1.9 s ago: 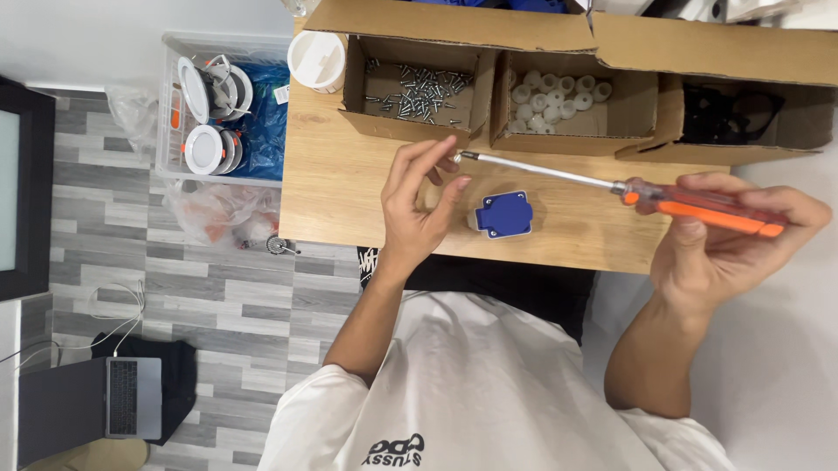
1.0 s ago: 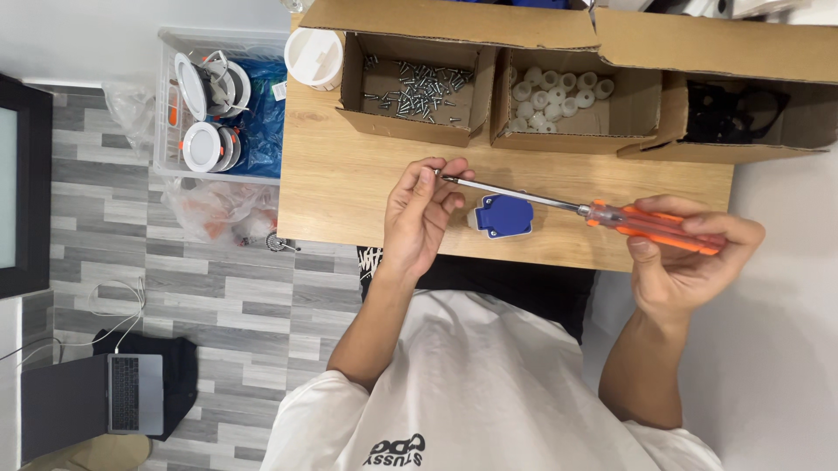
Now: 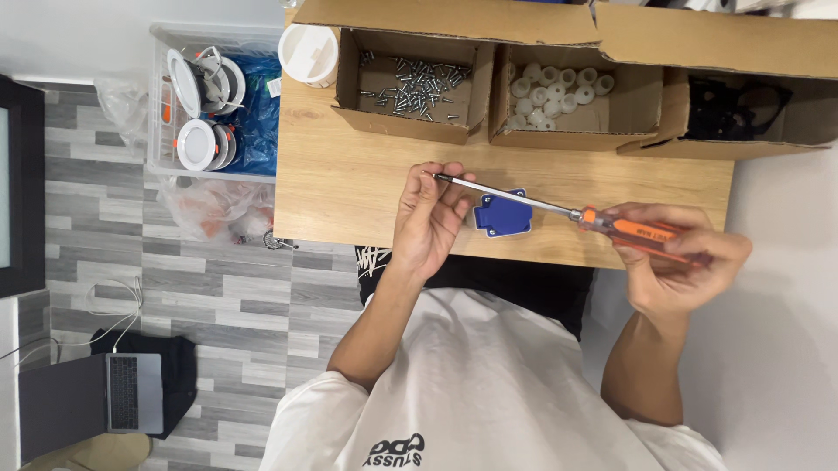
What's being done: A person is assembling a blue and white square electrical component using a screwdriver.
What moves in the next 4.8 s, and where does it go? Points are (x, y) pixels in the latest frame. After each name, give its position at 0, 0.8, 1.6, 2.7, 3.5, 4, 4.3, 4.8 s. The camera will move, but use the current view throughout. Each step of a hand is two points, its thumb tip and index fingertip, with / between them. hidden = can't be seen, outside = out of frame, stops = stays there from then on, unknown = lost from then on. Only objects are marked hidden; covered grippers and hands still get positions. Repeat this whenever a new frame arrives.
orange-handled screwdriver: (581, 216) (719, 241) (635, 203) (623, 191) (612, 209) (607, 217) (605, 211) (607, 200)
blue and white square electrical socket: (503, 213) (503, 213) (509, 228) stops
small silver screw: (435, 175) (547, 242) (554, 210) hidden hidden hidden hidden hidden
left hand: (428, 178)/(437, 172) (509, 235)/(532, 207) (544, 256)/(536, 207) (538, 262)/(536, 210) stops
right hand: (621, 241)/(682, 244) outside/(814, 198) (592, 222)/(722, 153) (568, 226)/(658, 142) (571, 221)/(636, 166) (654, 229)/(622, 194) (609, 243)/(632, 158) (574, 222)/(641, 151)

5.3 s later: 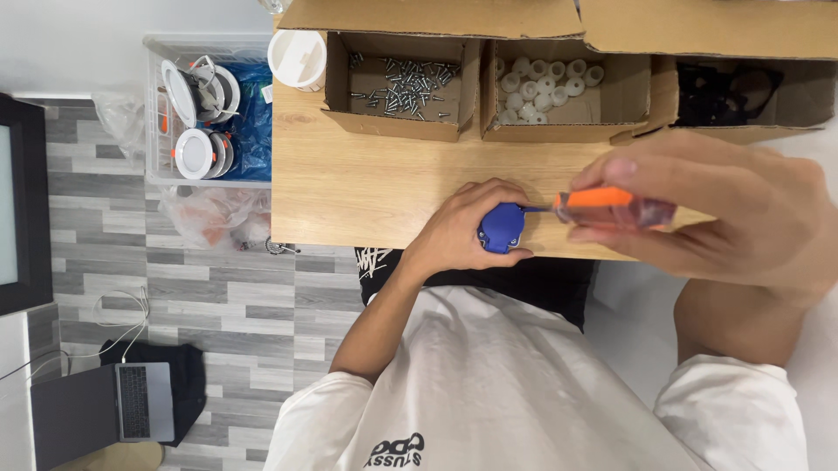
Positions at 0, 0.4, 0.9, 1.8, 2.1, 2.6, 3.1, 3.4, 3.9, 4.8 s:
orange-handled screwdriver: (584, 207) (593, 198) (596, 194) (597, 196) (588, 200) (591, 193) (586, 191) (593, 192) stops
right hand: (587, 234)/(582, 189) (545, 197)/(625, 168) (624, 207)/(630, 153) (536, 242)/(635, 156) (615, 215)/(604, 162) (552, 219)/(615, 178) (591, 202)/(599, 132) (614, 195)/(620, 145) (549, 196)/(628, 125) (567, 227)/(628, 141)

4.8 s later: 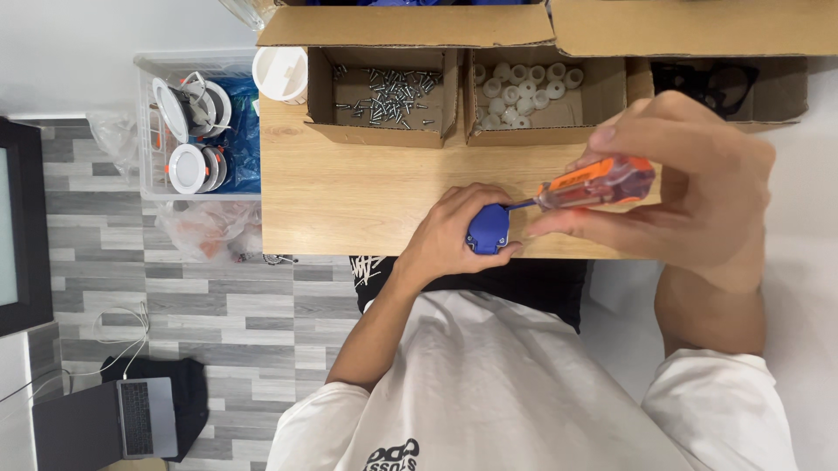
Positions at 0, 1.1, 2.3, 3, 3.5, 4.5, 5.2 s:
orange-handled screwdriver: (568, 190) (562, 168) (595, 184) (598, 179) (588, 173) stops
blue and white square electrical socket: (488, 229) (487, 229) (481, 226) (493, 205) (479, 211) (505, 207) (502, 207)
left hand: (519, 250)/(507, 204) (520, 244)/(501, 204) (514, 244)/(487, 197) (504, 234)/(476, 181) (490, 231)/(486, 193) (503, 231)/(491, 176) (495, 232)/(484, 167)
right hand: (546, 229)/(599, 142) (542, 186)/(551, 166) (564, 190)/(569, 168) (556, 189)/(562, 168) (541, 208)/(554, 167) (503, 252)/(531, 167) (514, 244)/(527, 191)

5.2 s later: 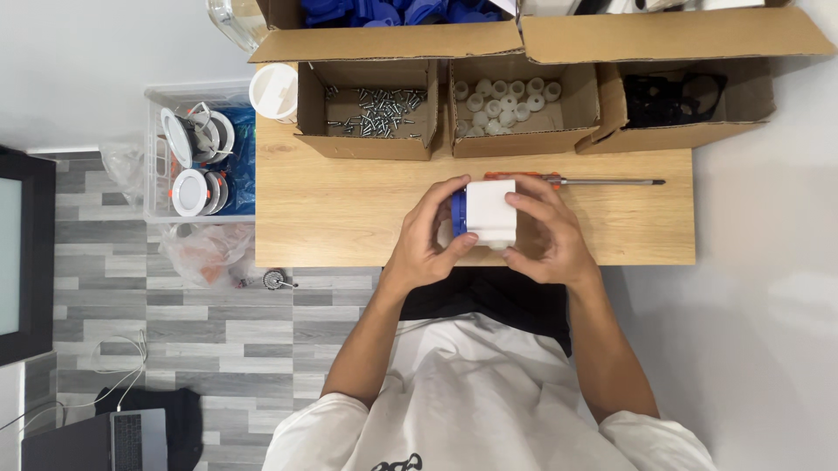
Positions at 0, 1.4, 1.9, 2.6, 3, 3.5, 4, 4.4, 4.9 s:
left hand: (477, 235)/(465, 173) (487, 246)/(479, 199) (489, 244)/(479, 187) (485, 253)/(467, 178) (489, 247)/(479, 203) (480, 249)/(474, 186) (484, 250)/(476, 203) (495, 262)/(476, 187) (489, 248)/(482, 192)
right hand: (499, 250)/(509, 196) (504, 238)/(511, 176) (497, 243)/(513, 182) (500, 252)/(514, 188) (500, 244)/(510, 172) (490, 251)/(502, 198) (502, 250)/(506, 179) (496, 245)/(509, 186) (487, 247)/(505, 178)

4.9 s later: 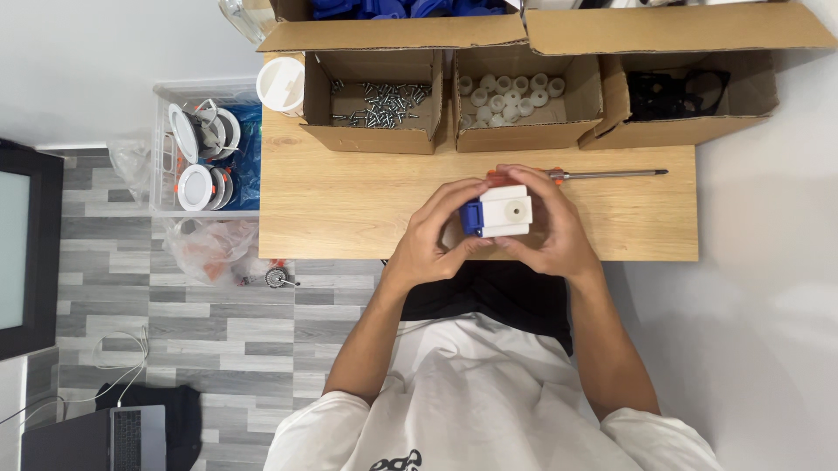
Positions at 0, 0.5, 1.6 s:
blue and white square electrical socket: (498, 212) (477, 227) (247, 183)
left hand: (493, 240)/(486, 184) (499, 256)/(487, 197) (266, 179)/(244, 165)
right hand: (490, 239)/(509, 171) (479, 250)/(489, 193) (480, 253)/(472, 227)

